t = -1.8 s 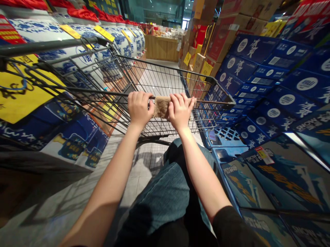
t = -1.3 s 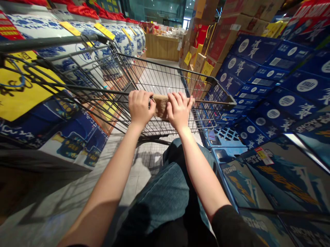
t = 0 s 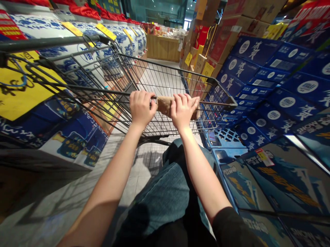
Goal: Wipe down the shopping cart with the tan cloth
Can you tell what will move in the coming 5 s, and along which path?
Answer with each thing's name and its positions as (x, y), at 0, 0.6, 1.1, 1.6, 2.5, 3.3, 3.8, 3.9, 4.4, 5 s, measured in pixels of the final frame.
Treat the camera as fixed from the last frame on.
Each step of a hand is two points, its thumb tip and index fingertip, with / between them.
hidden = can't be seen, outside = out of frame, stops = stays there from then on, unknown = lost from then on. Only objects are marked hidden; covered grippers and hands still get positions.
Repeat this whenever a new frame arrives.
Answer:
tan cloth: (176, 107) (169, 107) (173, 108) (174, 109) (176, 109) (176, 109) (179, 109) (178, 108) (181, 108) (201, 109)
right hand: (174, 102)/(173, 96) (173, 102)/(171, 94) (177, 100)/(176, 94) (179, 99)/(177, 97) (183, 98)/(180, 98) (182, 99)/(178, 96) (186, 97)/(182, 98) (179, 100)/(176, 97) (185, 99)/(181, 99) (182, 98)/(180, 98)

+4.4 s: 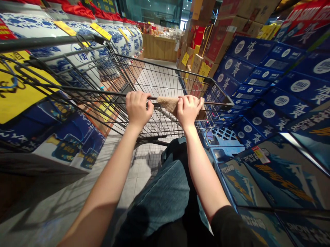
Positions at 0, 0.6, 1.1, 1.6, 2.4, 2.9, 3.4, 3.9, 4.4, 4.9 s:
tan cloth: (178, 108) (198, 108) (204, 109) (198, 108) (181, 112) (185, 110) (185, 112) (188, 111) (195, 114) (192, 114)
left hand: (150, 103)/(152, 98) (150, 101)/(152, 98) (156, 96)/(151, 99) (165, 98)/(165, 99) (157, 97)/(155, 101) (155, 97)/(154, 101) (154, 97)/(154, 101) stops
right hand: (182, 99)/(179, 99) (180, 99)/(177, 98) (185, 98)/(182, 100) (184, 98)/(183, 91) (188, 107)/(185, 102) (182, 107)/(183, 98) (185, 110)/(188, 100) (192, 109)/(195, 100) (200, 108)/(205, 101) (192, 109)/(193, 101)

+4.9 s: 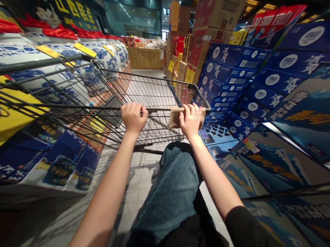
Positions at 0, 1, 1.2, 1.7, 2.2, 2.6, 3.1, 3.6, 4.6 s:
tan cloth: (183, 117) (184, 118) (185, 117) (179, 118) (176, 120) (177, 120) (180, 119) (181, 119) (169, 118)
left hand: (143, 108)/(143, 111) (144, 108)/(143, 112) (143, 108)/(143, 112) (144, 108)/(144, 112) (144, 108)/(144, 112) (144, 109)/(143, 112) (146, 109)/(146, 112) (146, 109)/(146, 112) (150, 108)/(150, 111)
right hand: (181, 113)/(181, 106) (186, 109)/(186, 111) (188, 109)/(188, 111) (179, 112)/(179, 108) (181, 110)/(179, 105) (177, 114)/(178, 107) (179, 111)/(181, 107) (182, 113)/(182, 105) (170, 115)/(167, 105)

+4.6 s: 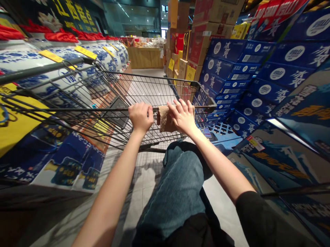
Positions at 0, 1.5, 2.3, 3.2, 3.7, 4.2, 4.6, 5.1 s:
tan cloth: (170, 118) (189, 118) (187, 119) (168, 117) (183, 113) stops
left hand: (151, 108)/(151, 112) (150, 110)/(150, 112) (150, 109)/(149, 112) (152, 108)/(151, 111) (154, 104)/(154, 107) stops
right hand: (171, 115)/(168, 104) (191, 112)/(190, 107) (187, 111)/(188, 107) (169, 113)/(171, 105) (185, 107)/(186, 101) stops

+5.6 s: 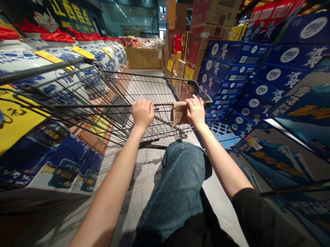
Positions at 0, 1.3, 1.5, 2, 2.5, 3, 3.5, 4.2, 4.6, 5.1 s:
tan cloth: (184, 113) (188, 113) (183, 113) (179, 113) (185, 113) (185, 113) (183, 113) (187, 114) (188, 114) (192, 113)
right hand: (188, 107)/(185, 101) (185, 107)/(186, 103) (185, 108)/(185, 103) (182, 107)/(184, 103) (184, 106)/(187, 102) (179, 106)/(180, 102) (179, 107)/(178, 101) (186, 104)/(188, 106) (188, 103)/(190, 107) (193, 103)/(193, 107)

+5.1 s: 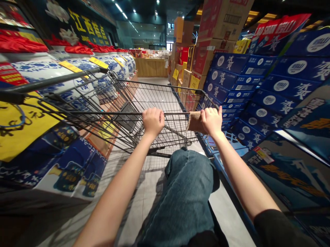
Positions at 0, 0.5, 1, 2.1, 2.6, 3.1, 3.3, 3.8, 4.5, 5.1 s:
tan cloth: (199, 121) (193, 122) (198, 122) (185, 123) (184, 123) (199, 125) (200, 123) (204, 121) (191, 121) (186, 121)
black wire shopping cart: (143, 115) (143, 114) (143, 114) (143, 114) (143, 115) (144, 113) (146, 111) (151, 107) stops
left hand: (162, 113)/(162, 116) (162, 113)/(162, 116) (162, 113)/(162, 116) (162, 113)/(161, 117) (162, 113)/(161, 116) (156, 111)/(155, 115) (151, 109)/(150, 113) (172, 112)/(174, 112) (178, 114)/(178, 119) (176, 115)/(176, 119)
right hand: (200, 111)/(200, 115) (194, 111)/(194, 115) (198, 112)/(198, 114) (190, 116)/(191, 113) (189, 116)/(189, 114) (204, 116)/(202, 117) (208, 117)/(201, 116) (202, 113)/(196, 110) (191, 120)/(187, 120) (189, 115)/(192, 124)

